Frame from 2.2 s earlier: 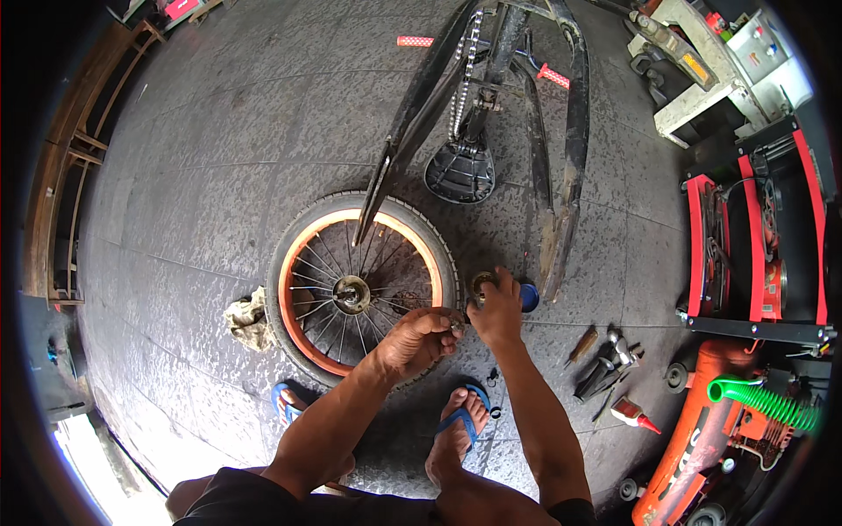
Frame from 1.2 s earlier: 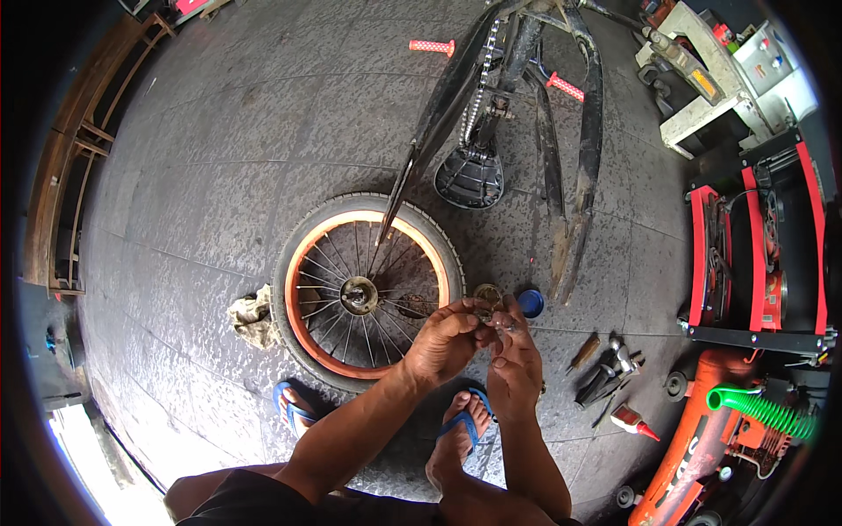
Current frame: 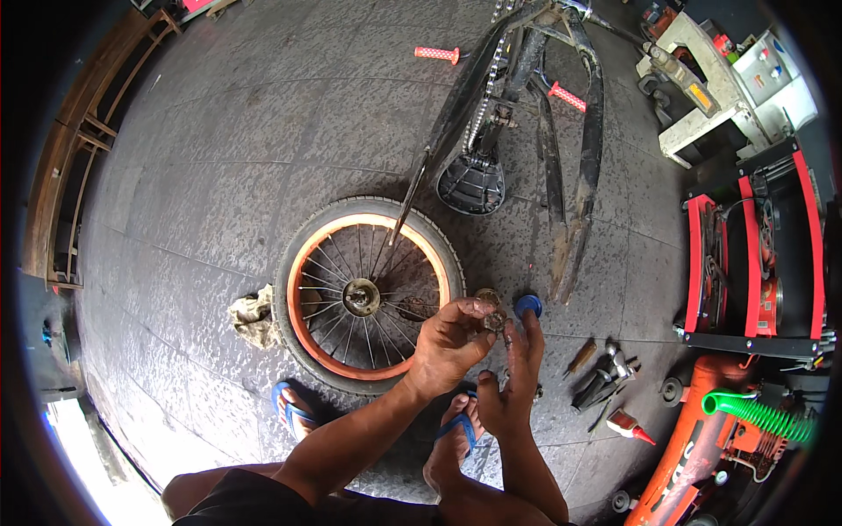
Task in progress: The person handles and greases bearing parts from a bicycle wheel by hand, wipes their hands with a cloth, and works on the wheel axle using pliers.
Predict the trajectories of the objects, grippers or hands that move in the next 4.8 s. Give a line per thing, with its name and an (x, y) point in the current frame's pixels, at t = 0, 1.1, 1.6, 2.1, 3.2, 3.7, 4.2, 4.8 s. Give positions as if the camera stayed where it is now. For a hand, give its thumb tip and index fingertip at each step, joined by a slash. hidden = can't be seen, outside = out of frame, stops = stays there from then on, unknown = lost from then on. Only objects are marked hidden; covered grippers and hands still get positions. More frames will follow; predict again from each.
left hand: (490, 337)/(488, 309) (478, 334)/(488, 306) (475, 335)/(487, 308) (475, 336)/(487, 312) (486, 344)/(493, 323) (488, 350)/(492, 326) (488, 356)/(500, 336) (488, 354)/(501, 343)
right hand: (492, 375)/(510, 322) (504, 380)/(504, 333) (503, 370)/(499, 329) (517, 363)/(505, 328) (522, 356)/(508, 335) (526, 358)/(506, 336) (534, 369)/(503, 342) (531, 370)/(503, 346)

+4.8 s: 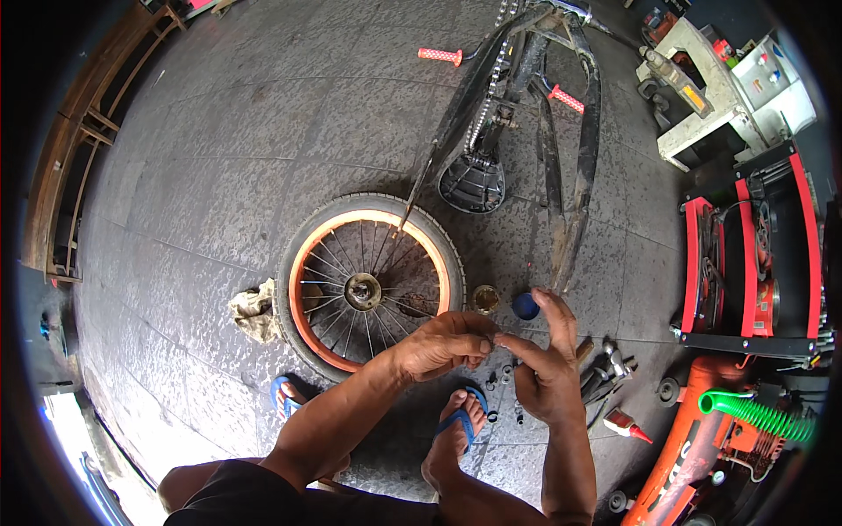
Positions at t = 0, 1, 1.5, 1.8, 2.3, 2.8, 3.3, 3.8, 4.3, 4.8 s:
small metal ball bearing ring: hidden (497, 323) (504, 325) (497, 322) (500, 336) (501, 339) (500, 342) (499, 337) stops
left hand: (488, 347)/(501, 337) (488, 338)/(495, 310) (498, 339)/(497, 317) (493, 336)/(491, 313) (490, 350)/(500, 323) (490, 353)/(502, 328) (493, 354)/(504, 330) (486, 351)/(495, 322) stops
right hand: (529, 364)/(502, 339) (510, 396)/(527, 327) (495, 379)/(519, 322) (498, 380)/(512, 332) (524, 372)/(519, 348) (525, 367)/(521, 343) (517, 366)/(519, 336) (547, 380)/(531, 343) (520, 389)/(519, 340) (517, 382)/(519, 346)

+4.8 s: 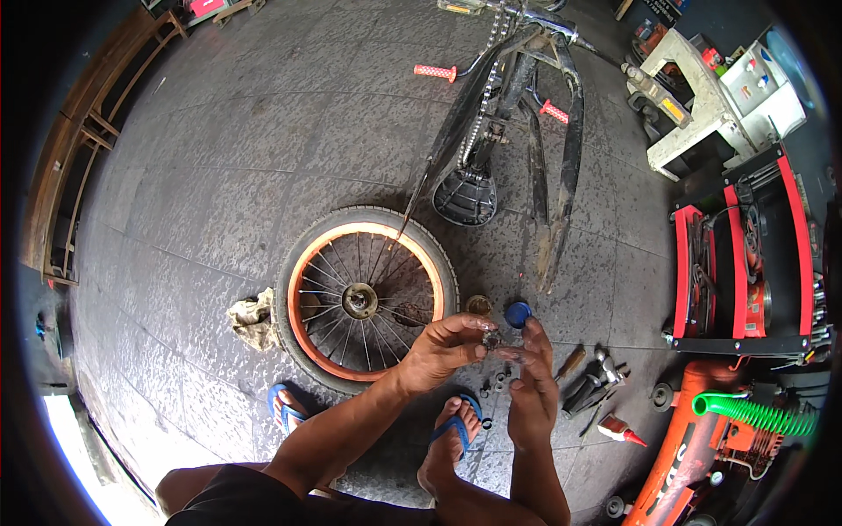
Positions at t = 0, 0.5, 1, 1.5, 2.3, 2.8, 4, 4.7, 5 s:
small metal ball bearing ring: (492, 339) (492, 343) (514, 345) (439, 326) (448, 331) (448, 318) (481, 342) (490, 335) (486, 335)
left hand: (480, 354)/(488, 327) (478, 353)/(489, 328) (498, 356)/(512, 332) (426, 331)/(439, 309) (439, 334)/(443, 322) (439, 322)/(444, 311) (472, 341)/(483, 326) stops
right hand: (509, 385)/(510, 350) (527, 377)/(517, 348) (554, 364)/(542, 341) (600, 393)/(583, 368) (491, 337)/(512, 314) (461, 349)/(475, 317) (512, 365)/(498, 330) (515, 365)/(501, 331) (509, 355)/(510, 327)

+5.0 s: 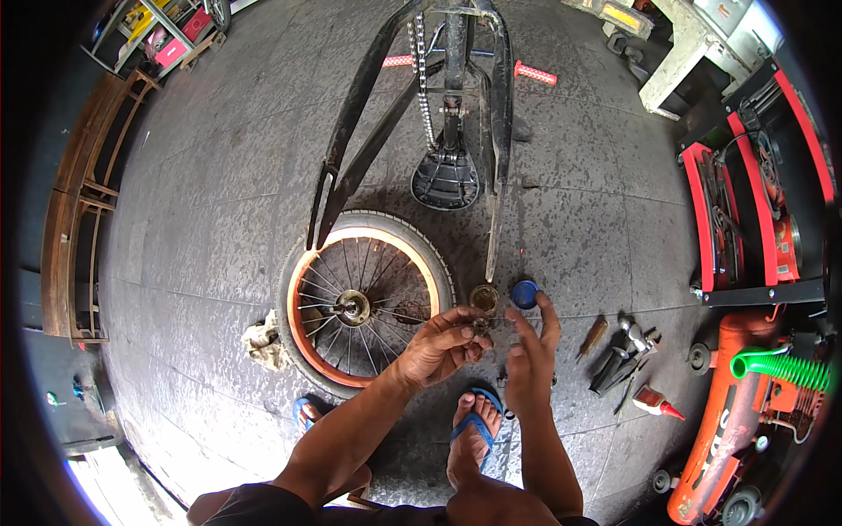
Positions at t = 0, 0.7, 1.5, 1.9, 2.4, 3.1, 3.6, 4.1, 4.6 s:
small metal ball bearing ring: (480, 326) (485, 330) (487, 333) (488, 332) (523, 299) (525, 298) hidden hidden hidden
left hand: (470, 329)/(483, 313) (474, 332)/(488, 317) (475, 332)/(488, 319) (483, 333)/(494, 324) (529, 309)/(520, 296) (509, 318)/(503, 302) (449, 347)/(452, 324) (282, 353)/(263, 335) (309, 339)/(293, 321)
right hand: (509, 344)/(509, 313) (518, 347)/(504, 330) (528, 348)/(503, 334) (551, 325)/(536, 314) (567, 334)/(552, 329) (597, 324)/(554, 314) (563, 313)/(531, 306) (569, 318)/(561, 302) (445, 333)/(424, 308)

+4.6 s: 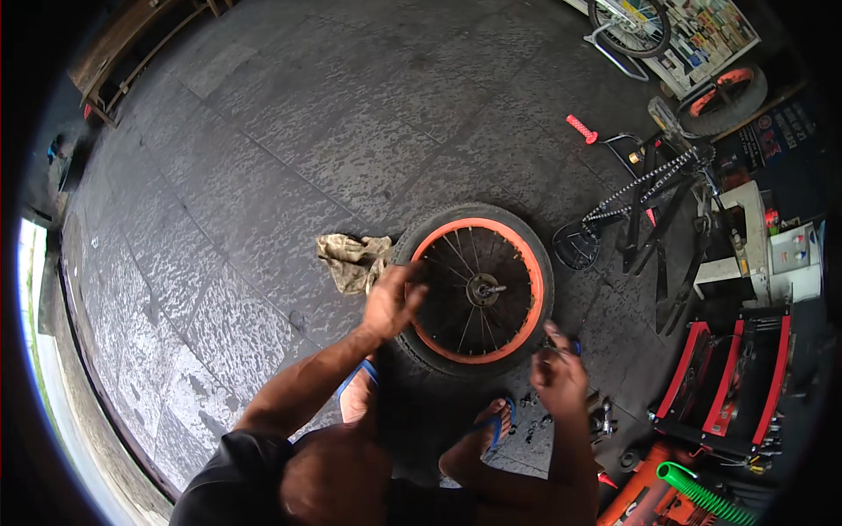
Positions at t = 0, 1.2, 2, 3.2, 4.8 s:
left hand: (420, 289)/(414, 263) (480, 304)/(490, 285) (455, 311)/(467, 284) (477, 344)/(500, 307) (507, 313)/(534, 277)
right hand: (568, 348)/(552, 324) (494, 321)/(491, 297) (506, 326)/(505, 298) (543, 346)/(510, 315) (563, 374)/(523, 325)

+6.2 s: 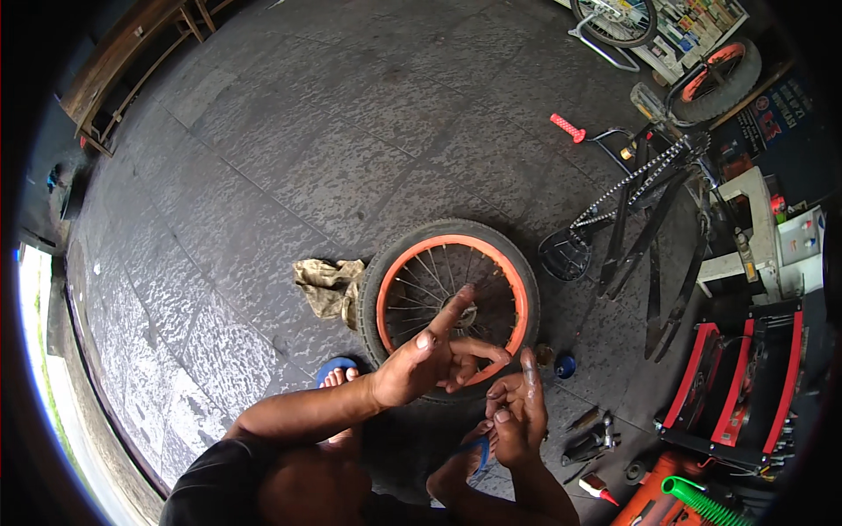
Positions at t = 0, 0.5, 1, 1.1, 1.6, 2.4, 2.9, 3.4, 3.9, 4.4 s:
left hand: (430, 333)/(477, 293) (430, 308)/(490, 316) (432, 302)/(499, 345) (433, 303)/(501, 347) (387, 283)/(476, 293) (473, 383)/(489, 292) (482, 371)/(491, 311) (475, 351)/(498, 341) (467, 379)/(496, 314) (484, 377)/(515, 333)
right hand: (499, 409)/(523, 352) (511, 408)/(502, 357) (516, 412)/(489, 384) (518, 411)/(490, 386) (533, 407)/(522, 374) (492, 414)/(463, 357) (486, 408)/(472, 351) (485, 408)/(476, 355) (537, 394)/(517, 337) (503, 398)/(500, 345)

